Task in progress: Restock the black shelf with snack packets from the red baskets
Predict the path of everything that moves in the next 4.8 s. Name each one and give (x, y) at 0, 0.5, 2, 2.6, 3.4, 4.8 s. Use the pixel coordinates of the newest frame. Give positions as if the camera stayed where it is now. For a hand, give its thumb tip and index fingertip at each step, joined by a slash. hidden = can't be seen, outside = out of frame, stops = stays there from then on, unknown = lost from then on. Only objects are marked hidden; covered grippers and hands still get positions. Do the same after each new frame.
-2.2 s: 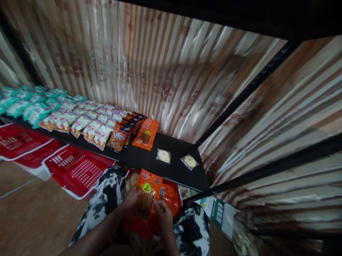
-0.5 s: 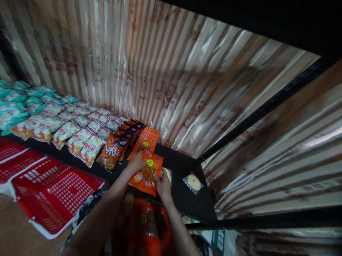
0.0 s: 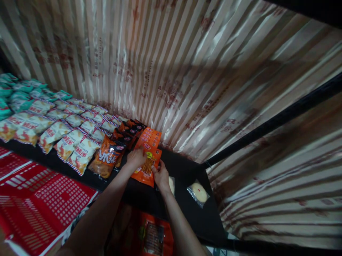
orange spicy-strip snack packet: (146, 165) (145, 161) (139, 161) (138, 163) stops
left hand: (145, 153)/(144, 151) (143, 152)/(142, 149) (150, 154)/(152, 149) (152, 155)/(153, 151) stops
right hand: (154, 166)/(157, 159) (151, 160)/(154, 154) (149, 163)/(153, 156) (150, 163)/(153, 156) (157, 160)/(154, 157) (161, 136)/(160, 138)

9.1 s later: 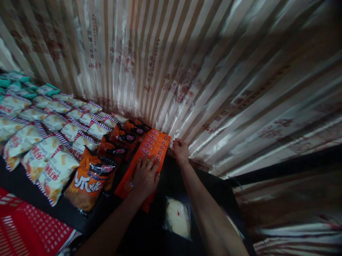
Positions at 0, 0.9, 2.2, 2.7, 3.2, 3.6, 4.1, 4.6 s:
left hand: (159, 173)/(160, 162) (157, 172)/(157, 163) (151, 172)/(155, 170) (151, 172)/(154, 168) (151, 172)/(152, 165) (150, 172)/(152, 165) (154, 174)/(157, 169) (159, 211)/(166, 202)

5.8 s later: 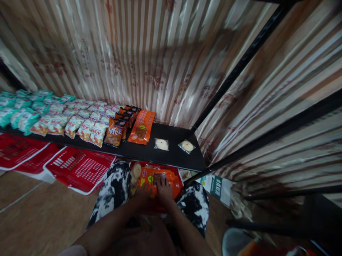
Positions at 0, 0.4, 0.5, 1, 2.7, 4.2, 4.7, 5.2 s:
orange spicy-strip snack packet: (153, 195) (154, 195) (154, 195) (151, 197) (150, 189) (150, 189) (149, 188) (149, 187)
left hand: (152, 202)/(152, 190) (148, 201)/(152, 189) (148, 199)/(152, 189) (145, 191)/(148, 189) (146, 182)/(146, 180) (144, 176)/(145, 179) (142, 176)/(139, 175) (141, 177)/(142, 177)
right hand: (159, 194)/(157, 180) (159, 189)/(154, 185) (160, 189)/(155, 186) (156, 189)/(154, 188) (159, 183)/(160, 179) (156, 185)/(152, 185) (152, 184)/(149, 183) (150, 183)/(148, 182)

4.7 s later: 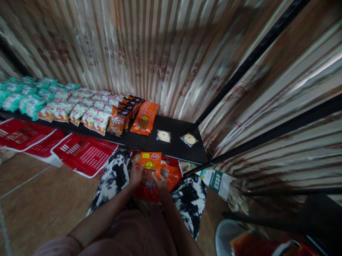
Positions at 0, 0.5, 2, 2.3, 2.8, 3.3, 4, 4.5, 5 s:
orange spicy-strip snack packet: (149, 176) (149, 175) (145, 175) (146, 177) (146, 177) (146, 175) (144, 169) (144, 161) (144, 151)
right hand: (153, 172)/(149, 172) (150, 171)/(148, 170) (144, 180)/(145, 170) (155, 174)/(156, 169) (155, 172)/(154, 173) (154, 169)/(153, 167) (152, 164)/(151, 165) (151, 160)/(150, 163) (152, 151)/(156, 147)

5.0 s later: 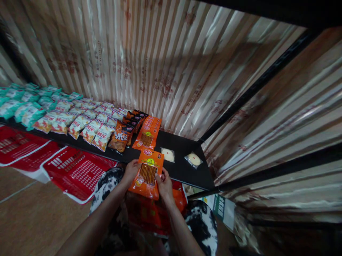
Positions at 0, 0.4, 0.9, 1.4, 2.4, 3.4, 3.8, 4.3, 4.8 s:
orange spicy-strip snack packet: (147, 174) (149, 161) (148, 150) (148, 146) (147, 145) (145, 147) stops
left hand: (142, 164)/(142, 164) (141, 155)/(141, 151) (140, 144)/(143, 141) (141, 140)/(141, 137) (141, 140)/(142, 137) (151, 140)/(152, 137) stops
right hand: (156, 174)/(159, 168) (157, 162)/(160, 155) (155, 150)/(157, 147) (154, 146)/(156, 143) stops

